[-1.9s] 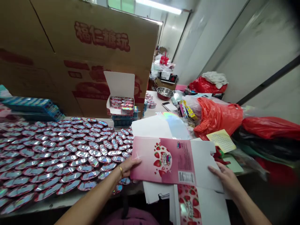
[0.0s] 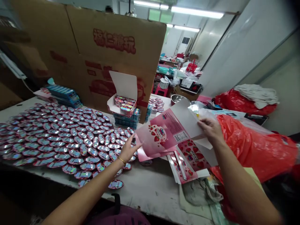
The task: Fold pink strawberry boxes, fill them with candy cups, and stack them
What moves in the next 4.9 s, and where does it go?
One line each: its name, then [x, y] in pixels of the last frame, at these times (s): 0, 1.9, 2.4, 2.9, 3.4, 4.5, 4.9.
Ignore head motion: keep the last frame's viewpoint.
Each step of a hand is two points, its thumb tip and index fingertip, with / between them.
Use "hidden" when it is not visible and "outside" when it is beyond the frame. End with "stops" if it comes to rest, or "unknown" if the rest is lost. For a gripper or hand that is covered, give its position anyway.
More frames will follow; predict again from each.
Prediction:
pink strawberry box: [166, 130] [47, 114] [62, 142] [66, 140] [67, 141] [74, 141] [73, 142]
left hand: [142, 144]/[137, 134] [31, 139]/[25, 140] [49, 155]/[50, 143] [67, 162]/[73, 142] [67, 160]/[75, 145] [64, 140]/[71, 137] [66, 137]/[69, 125]
right hand: [197, 121]/[198, 121] [66, 126]/[76, 118] [71, 147]/[69, 143] [68, 145]/[68, 140] [79, 147]/[79, 136] [87, 134]/[88, 132] [91, 133]/[87, 129]

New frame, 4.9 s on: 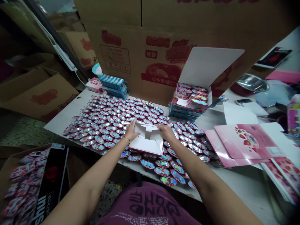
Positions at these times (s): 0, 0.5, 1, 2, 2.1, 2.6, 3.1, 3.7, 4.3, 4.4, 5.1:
pink strawberry box: [147, 138] [147, 139] [146, 144] [139, 149] [119, 149] [31, 154] [24, 130] [53, 116] stops
pair of foil-topped candy cups: hidden hidden hidden hidden hidden hidden hidden hidden [69, 135] [72, 135] [46, 131]
foil-topped candy cup: hidden hidden hidden hidden hidden hidden hidden hidden [71, 130] [74, 131] [62, 135]
left hand: [139, 133]/[139, 120] [137, 128]/[141, 126] [142, 134]/[145, 126] [109, 156]/[112, 147] [74, 173]/[89, 155] [10, 154]/[18, 153] outside [35, 119]/[38, 121] [63, 140]/[65, 127] [68, 139]/[68, 127] [55, 135]/[60, 129]
right hand: [161, 129]/[155, 124] [160, 133]/[151, 127] [160, 139]/[151, 129] [142, 140]/[140, 130] [134, 145]/[129, 133] [47, 162]/[45, 162] [70, 138]/[67, 139] [47, 128]/[52, 125] [68, 137]/[67, 130] [69, 137]/[69, 130] [49, 130]/[39, 123]

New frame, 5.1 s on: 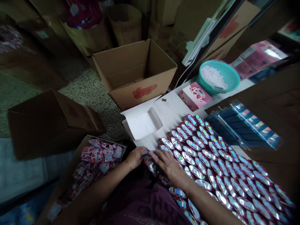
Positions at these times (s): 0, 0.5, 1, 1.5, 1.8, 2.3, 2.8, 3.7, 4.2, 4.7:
pair of foil-topped candy cups: [152, 164] [147, 112] stops
foil-topped candy cup: [145, 153] [147, 143] [155, 120] [150, 124] stops
pair of foil-topped candy cups: hidden [165, 145] [167, 143] [157, 146] [133, 120] stops
pair of foil-topped candy cups: hidden hidden hidden hidden hidden [174, 134] [169, 137] [136, 130] [138, 130] [138, 130]
left hand: [144, 157]/[150, 150] [143, 147]/[150, 138] [157, 122]/[155, 111] [132, 131]/[128, 119] [131, 132]/[127, 122] [137, 127]/[136, 116] [135, 129]/[125, 118] [131, 134]/[127, 125] [134, 131]/[133, 127] [143, 126]/[143, 128]
right hand: [157, 169]/[149, 150] [153, 122]/[147, 112] [167, 151]/[166, 141] [158, 152]/[152, 137] [137, 128]/[132, 114] [169, 134]/[170, 125] [168, 145]/[165, 133] [140, 138]/[133, 129] [145, 135]/[142, 128] [171, 152]/[168, 147]

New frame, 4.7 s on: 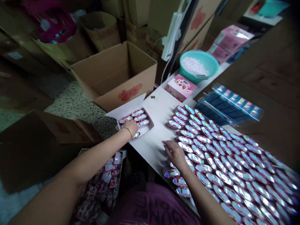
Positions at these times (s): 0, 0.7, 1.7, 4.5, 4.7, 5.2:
pink strawberry box: [134, 123] [134, 123] [135, 125] [135, 130] [136, 131] [136, 126]
foil-topped candy cup: [172, 148] [175, 145] [143, 134] hidden hidden hidden
left hand: [136, 127]/[135, 129] [131, 134]/[121, 125] [127, 134]/[116, 123] [134, 139]/[132, 121] [136, 142]/[133, 123] [133, 142]/[134, 129]
right hand: [167, 146]/[163, 142] [176, 149]/[172, 142] [147, 130]/[146, 123] [136, 131]/[131, 118] [136, 132]/[133, 120] [146, 137]/[138, 131]

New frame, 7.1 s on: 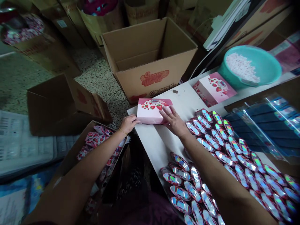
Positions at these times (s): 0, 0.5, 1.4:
left hand: [140, 121]/[137, 123] [143, 122]/[149, 111] [148, 123]/[149, 111]

